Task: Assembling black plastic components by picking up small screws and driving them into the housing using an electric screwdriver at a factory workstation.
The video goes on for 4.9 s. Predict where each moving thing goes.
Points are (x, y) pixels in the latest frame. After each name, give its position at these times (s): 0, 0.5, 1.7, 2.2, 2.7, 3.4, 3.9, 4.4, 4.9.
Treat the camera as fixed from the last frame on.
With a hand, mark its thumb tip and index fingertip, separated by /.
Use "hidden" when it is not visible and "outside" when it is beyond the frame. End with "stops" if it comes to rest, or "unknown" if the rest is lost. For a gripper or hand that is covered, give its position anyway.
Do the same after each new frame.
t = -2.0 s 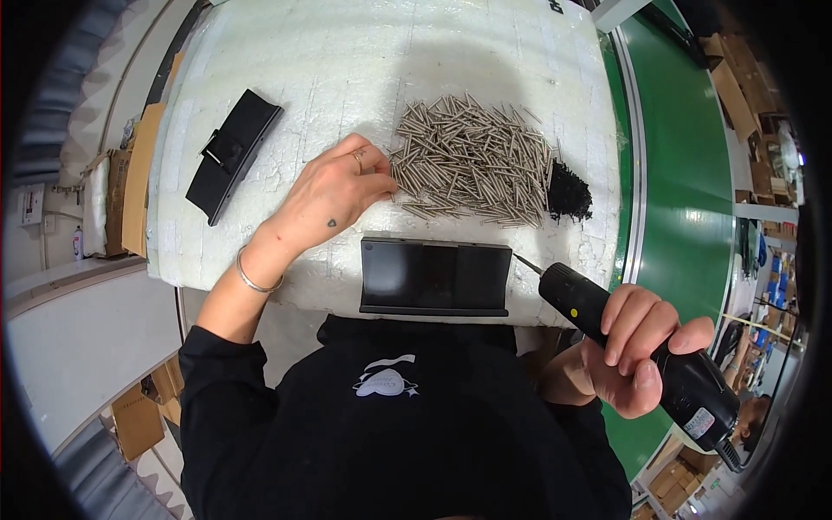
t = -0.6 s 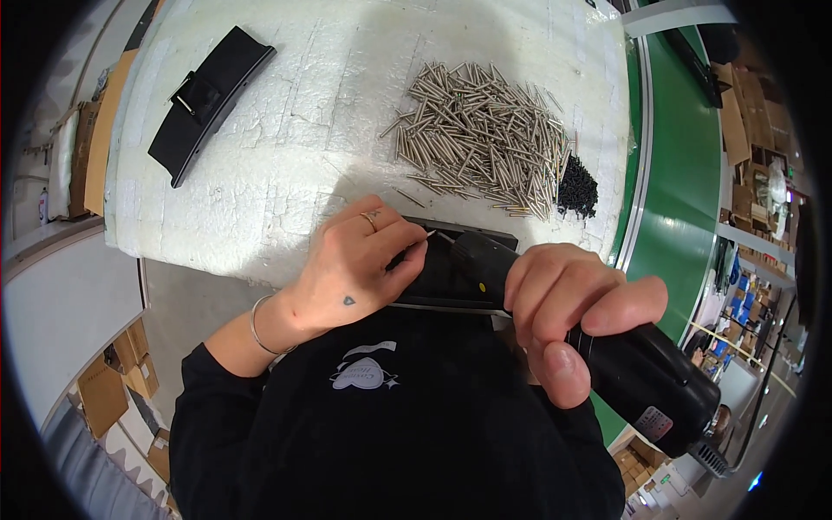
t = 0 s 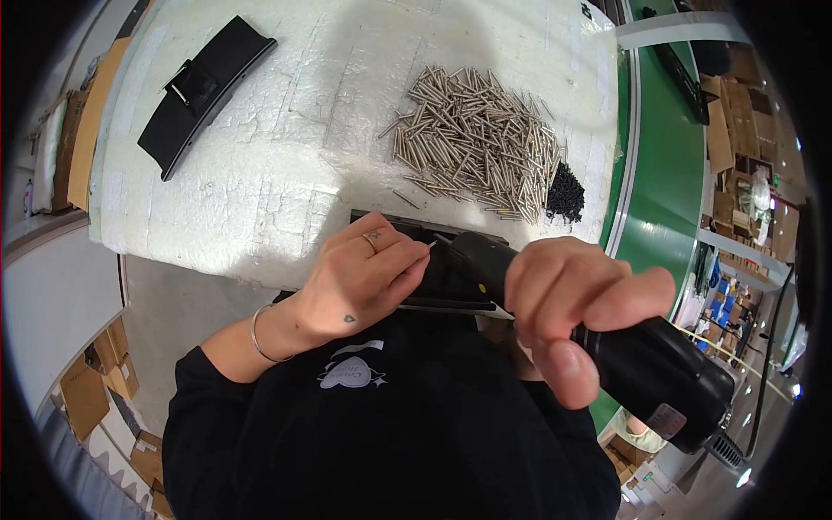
black electric screwdriver: (598, 331) (593, 323) (582, 311) (593, 315) (602, 341) (605, 360) (600, 356) (591, 336) (583, 324)
small metal spring: (432, 244) (427, 241) (427, 239) (430, 239) (431, 220) (447, 236) (426, 225) (423, 234) (423, 236)
left hand: (416, 261)/(422, 251) (412, 254)/(416, 249) (412, 250)/(415, 245) (412, 249)/(416, 244) (418, 253)/(435, 234) (425, 259)/(444, 249) (401, 261)/(428, 236) (404, 248)/(411, 239) (406, 249)/(412, 243)
right hand: (536, 348)/(595, 316) (575, 356)/(638, 317) (561, 343)/(625, 302) (572, 347)/(634, 310) (591, 396)/(655, 357) (602, 427)/(654, 386) (573, 405)/(635, 376) (561, 372)/(629, 338) (549, 350)/(615, 319)

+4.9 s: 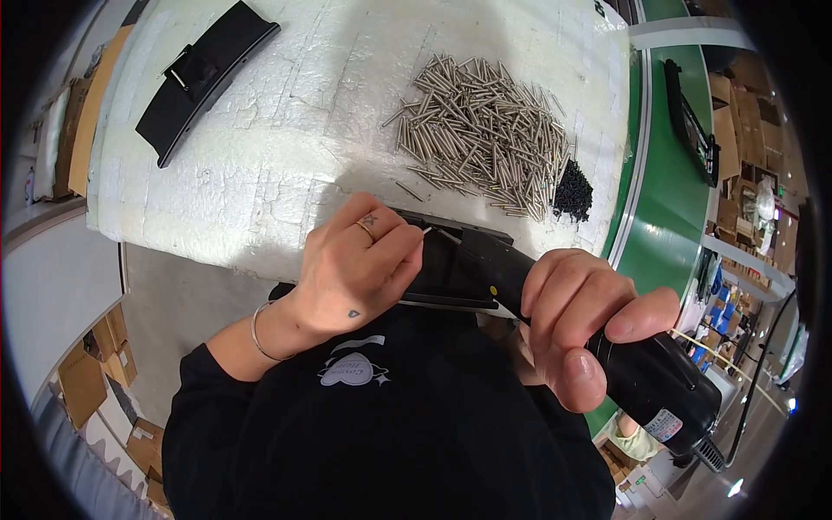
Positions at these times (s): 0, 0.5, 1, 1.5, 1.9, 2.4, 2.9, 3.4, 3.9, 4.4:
black electric screwdriver: (591, 331) (587, 332) (574, 341) (691, 303) (670, 297) (672, 373) (644, 373) (653, 364) (638, 360) (638, 355)
left hand: (408, 243)/(414, 237) (410, 243)/(417, 238) (417, 258)/(408, 265) (418, 268)/(426, 261) (468, 260)/(480, 253) (549, 262)/(567, 252) (498, 253)/(519, 235) (385, 191)/(393, 185) (378, 198)/(396, 185) (377, 191)/(385, 179)
right hand: (554, 357)/(625, 328) (538, 350)/(607, 326) (488, 346)/(549, 324) (696, 289)/(716, 275) (673, 278)/(689, 270) (674, 404)/(701, 385) (639, 400)/(673, 382) (650, 394)/(684, 371) (632, 397)/(674, 372) (633, 384)/(674, 361)

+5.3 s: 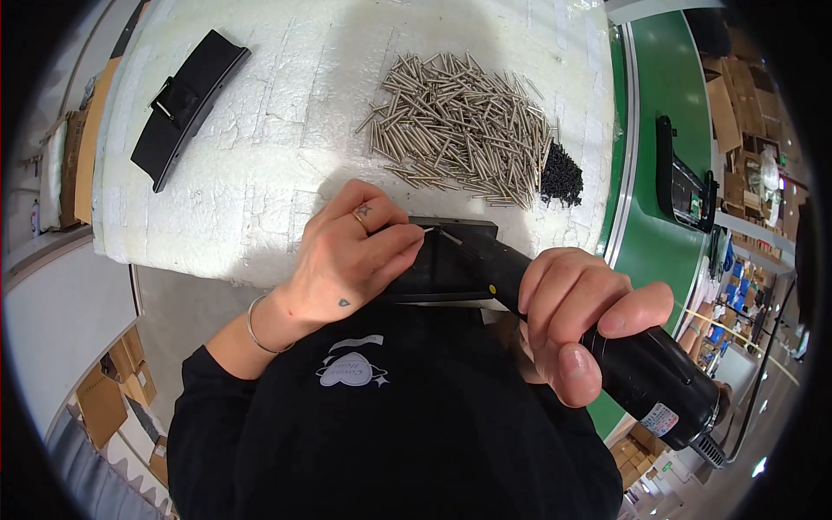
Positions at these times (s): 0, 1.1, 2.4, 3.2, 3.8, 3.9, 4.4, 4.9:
black electric screwdriver: hidden (559, 321) (671, 296) (662, 266) (686, 304) (688, 308) (693, 334) (675, 371)
black plastic housing: (429, 264) (429, 264) (404, 278) hidden hidden hidden hidden hidden
left hand: (407, 247)/(415, 233) (410, 254)/(415, 246) (376, 320)/(396, 229) (422, 294)/(446, 225) (569, 209)/(580, 194) (573, 203)/(584, 194) (585, 205)/(584, 206) (562, 209)/(569, 219)

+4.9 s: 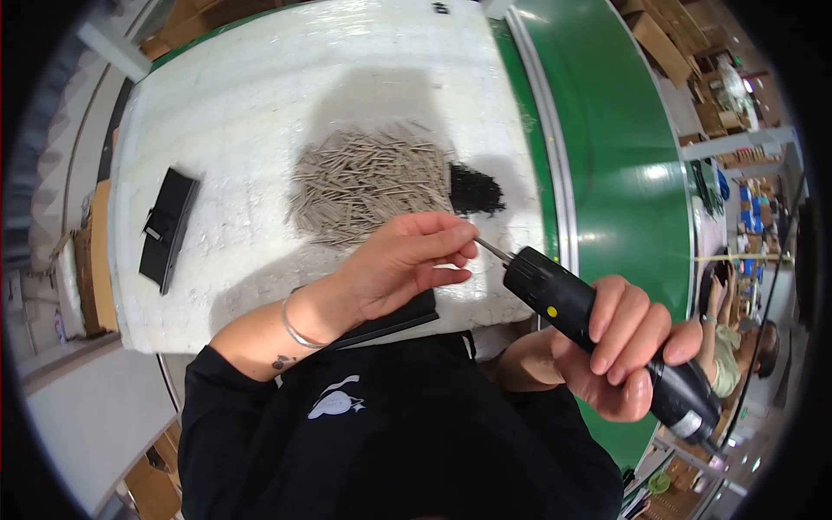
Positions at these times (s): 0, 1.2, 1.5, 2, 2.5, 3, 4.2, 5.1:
black electric screwdriver: (614, 338) (578, 339) (511, 333) (453, 325) (435, 323) (377, 337) (608, 236) (626, 290)
small metal spring: hidden hidden (341, 275) (348, 285) (350, 283) (351, 288) hidden (352, 300)
left hand: (453, 225)/(468, 230) (292, 219)/(297, 213) (330, 286)/(328, 276) (345, 296)/(342, 290) (347, 294)/(345, 288) (355, 306)/(351, 296) (407, 268)/(401, 264) (484, 232)/(491, 222)
right hand: (636, 385)/(672, 355) (603, 363)/(645, 320) (513, 379)/(570, 331) (425, 352)/(463, 314) (409, 348)/(437, 310) (346, 355)/(355, 328) (599, 213)/(616, 191) (644, 302)/(678, 267)

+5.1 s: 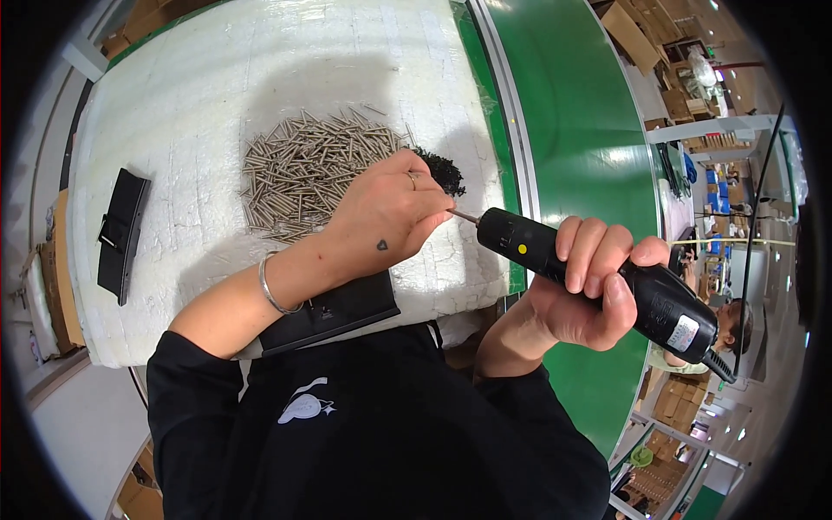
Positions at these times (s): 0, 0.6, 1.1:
black electric screwdriver: (598, 273) (545, 294) (536, 296)
left hand: (442, 218)/(448, 206) (290, 200)/(290, 179) (231, 196)/(229, 188)
right hand: (618, 285)/(653, 247) (565, 318)/(594, 273) (559, 314)/(597, 266)

